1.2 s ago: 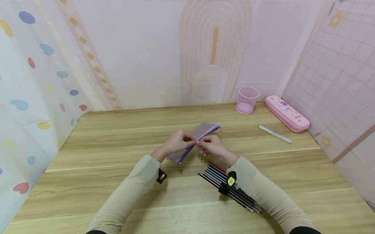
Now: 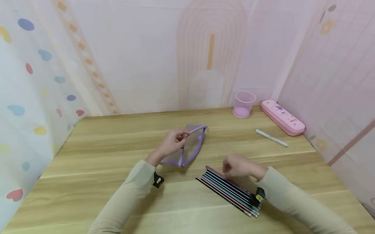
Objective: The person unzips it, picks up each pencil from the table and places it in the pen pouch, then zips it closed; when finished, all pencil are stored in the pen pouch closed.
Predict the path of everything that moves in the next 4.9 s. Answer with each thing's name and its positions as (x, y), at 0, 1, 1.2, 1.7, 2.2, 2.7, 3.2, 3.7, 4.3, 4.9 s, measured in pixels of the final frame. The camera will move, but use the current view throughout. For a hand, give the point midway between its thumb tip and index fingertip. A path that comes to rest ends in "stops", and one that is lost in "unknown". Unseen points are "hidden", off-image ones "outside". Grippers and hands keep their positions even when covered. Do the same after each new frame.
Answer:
red striped pencil: (232, 183) (225, 160) (219, 148) (212, 146) (200, 149) (196, 149) hidden hidden hidden hidden
black striped pencil: hidden (232, 186) (232, 186) (232, 186) (232, 186) (232, 186) (232, 186) (232, 186) (233, 186) (232, 170)
left hand: (179, 137) (177, 137) (176, 137) (174, 133) (180, 136) (186, 141) (181, 137) (176, 137) stops
right hand: (215, 174) (218, 163) (212, 152) (204, 148) (191, 147) (187, 146) (193, 149) (225, 188) (228, 189) (223, 171)

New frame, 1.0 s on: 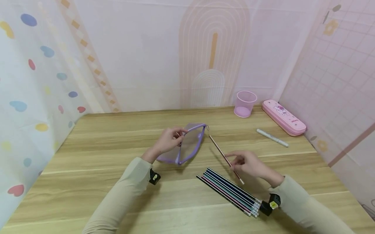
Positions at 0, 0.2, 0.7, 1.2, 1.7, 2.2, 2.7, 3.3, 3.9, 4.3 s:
red striped pencil: (226, 159) (220, 147) (213, 145) (201, 148) (197, 148) hidden hidden hidden hidden hidden
black striped pencil: (233, 185) (233, 185) (233, 185) (233, 185) (233, 185) (233, 185) (233, 185) (233, 185) (233, 169) (226, 134)
left hand: (178, 136) (178, 135) (175, 132) (181, 135) (187, 139) (182, 136) (178, 135) stops
right hand: (219, 162) (213, 151) (205, 147) (192, 146) (188, 145) (194, 147) (225, 187) (229, 188) (224, 170) (216, 139)

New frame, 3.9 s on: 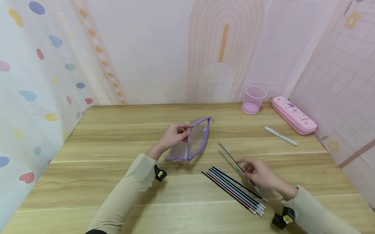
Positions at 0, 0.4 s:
black striped pencil: (239, 167) (233, 132)
right hand: (230, 167) (223, 136)

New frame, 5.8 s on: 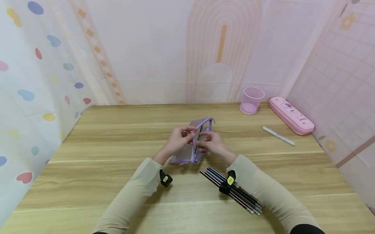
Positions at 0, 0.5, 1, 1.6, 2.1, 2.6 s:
black and white striped pencil: (235, 186) (235, 186) (235, 186) (236, 185) (233, 148) (227, 138)
right hand: (189, 138) (205, 152) (226, 188) (225, 187) (224, 147) (217, 137)

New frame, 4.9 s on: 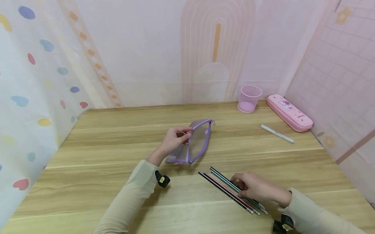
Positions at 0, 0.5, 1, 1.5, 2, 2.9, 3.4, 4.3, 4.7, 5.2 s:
black striped pencil: (236, 186) (233, 172) (226, 142) (222, 143) (207, 145) hidden hidden hidden hidden hidden
teal striped pencil: (237, 191) (237, 191) (237, 191) (237, 191) (237, 191) (237, 191) (237, 191) (237, 191) (236, 151) (231, 142)
right hand: (224, 187) (222, 170) (217, 141) (212, 141) (195, 142) (197, 149) (225, 192) (225, 189) (227, 149) (223, 138)

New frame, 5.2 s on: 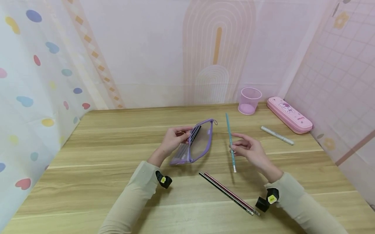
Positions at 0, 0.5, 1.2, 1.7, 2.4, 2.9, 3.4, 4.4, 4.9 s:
teal striped pencil: (231, 143) (210, 150) (202, 143) hidden hidden hidden hidden hidden hidden
red striped pencil: (231, 193) (231, 193) (231, 193) (231, 193) (231, 192) (232, 192) (228, 152) (209, 148) (203, 146)
left hand: (183, 131) (187, 133) (192, 134) (189, 133) (187, 133) (188, 133) (186, 131) (191, 132) (193, 135)
right hand: (223, 140) (201, 144) (194, 141) (214, 178) (219, 193) (220, 189) (218, 148) (201, 144) (194, 141)

